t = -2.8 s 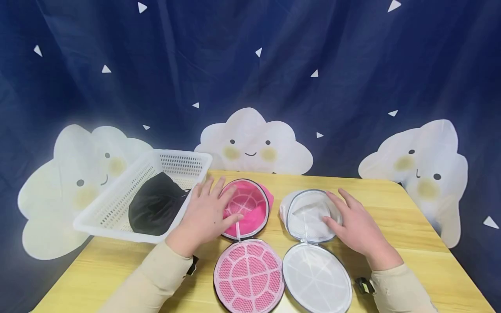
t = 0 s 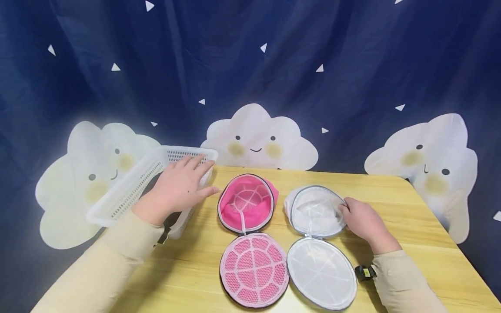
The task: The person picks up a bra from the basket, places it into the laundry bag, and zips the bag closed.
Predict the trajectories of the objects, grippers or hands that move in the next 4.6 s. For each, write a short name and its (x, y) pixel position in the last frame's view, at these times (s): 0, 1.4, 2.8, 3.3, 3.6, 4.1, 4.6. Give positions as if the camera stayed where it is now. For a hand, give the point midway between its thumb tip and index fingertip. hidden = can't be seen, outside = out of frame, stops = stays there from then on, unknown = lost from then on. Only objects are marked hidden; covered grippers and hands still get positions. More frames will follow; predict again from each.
black bra: (153, 186) (153, 186) (168, 200) (171, 198) stops
left hand: (213, 174) (171, 164) (169, 193) (166, 198) (161, 201) (167, 200) (170, 201)

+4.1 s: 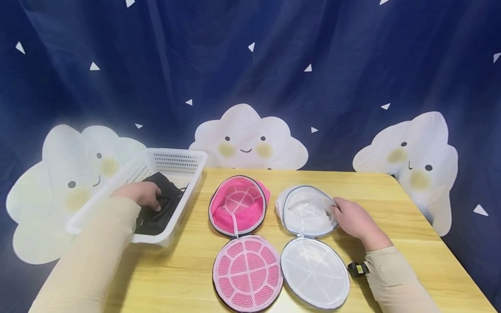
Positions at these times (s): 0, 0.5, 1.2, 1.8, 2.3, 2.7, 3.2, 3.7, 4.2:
black bra: (160, 203) (161, 202) (161, 204) (158, 205) (154, 198) (157, 188) (162, 178) (178, 161) (198, 152)
left hand: (155, 205) (159, 205) (160, 206) (157, 201) (152, 184) (149, 167) (153, 157) (163, 143) (181, 137)

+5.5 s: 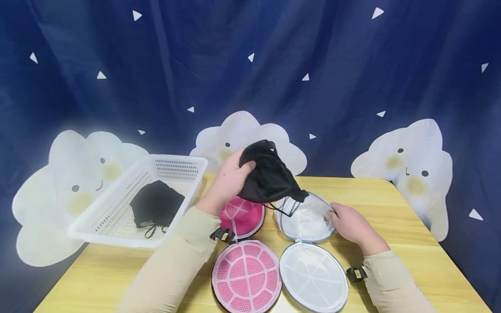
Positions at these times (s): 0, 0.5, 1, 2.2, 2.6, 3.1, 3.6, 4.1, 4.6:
black bra: (268, 174) (289, 185) (298, 197) (314, 211) (319, 213) (315, 214) (312, 213) stops
left hand: (253, 158) (274, 170) (284, 180) (309, 197) (314, 211) (310, 217) (305, 221) (305, 219) (302, 215)
right hand: (327, 214) (328, 215) (329, 215) (326, 216) (326, 215) (327, 206) (326, 200) (331, 195) (330, 190)

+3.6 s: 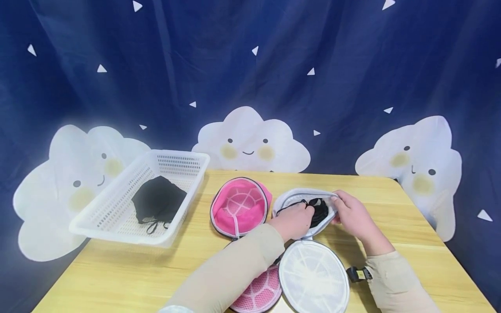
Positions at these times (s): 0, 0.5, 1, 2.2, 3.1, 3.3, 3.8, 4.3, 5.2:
left hand: (308, 219) (308, 217) (305, 213) (279, 210) (278, 214) (277, 212) (277, 208) (275, 201) (275, 203)
right hand: (330, 199) (336, 193) (334, 189) (334, 190) (333, 191) (334, 192) (335, 192) (336, 192) (334, 195)

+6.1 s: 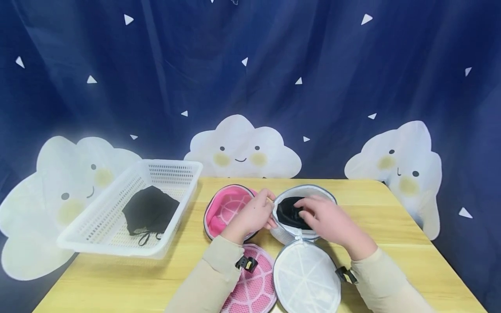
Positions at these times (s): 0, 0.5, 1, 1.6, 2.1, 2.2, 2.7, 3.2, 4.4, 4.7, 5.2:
black bra: (293, 212) (292, 209) (293, 208) (295, 210) (296, 210) (295, 210) (299, 212) (301, 206) stops
left hand: (274, 203) (276, 206) (280, 222) (280, 217) (279, 214) (280, 214) (279, 213) (275, 213) (277, 209) stops
right hand: (298, 209) (287, 222) (289, 220) (291, 231) (294, 231) (293, 228) (306, 228) (319, 255) (315, 250) (317, 246) (323, 241)

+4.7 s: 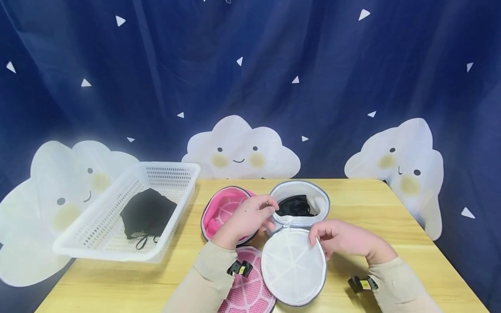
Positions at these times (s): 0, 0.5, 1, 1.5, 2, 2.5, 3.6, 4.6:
white mesh laundry bag: (298, 217) (299, 218) (300, 216) (300, 208) (302, 206) (302, 211) (299, 215) (300, 217)
left hand: (274, 211) (276, 212) (276, 212) (275, 214) (281, 216) (285, 221) (284, 218) (296, 230)
right hand: (315, 248) (321, 243) (321, 226) (325, 212) (323, 211) (330, 214) (306, 219) (299, 225)

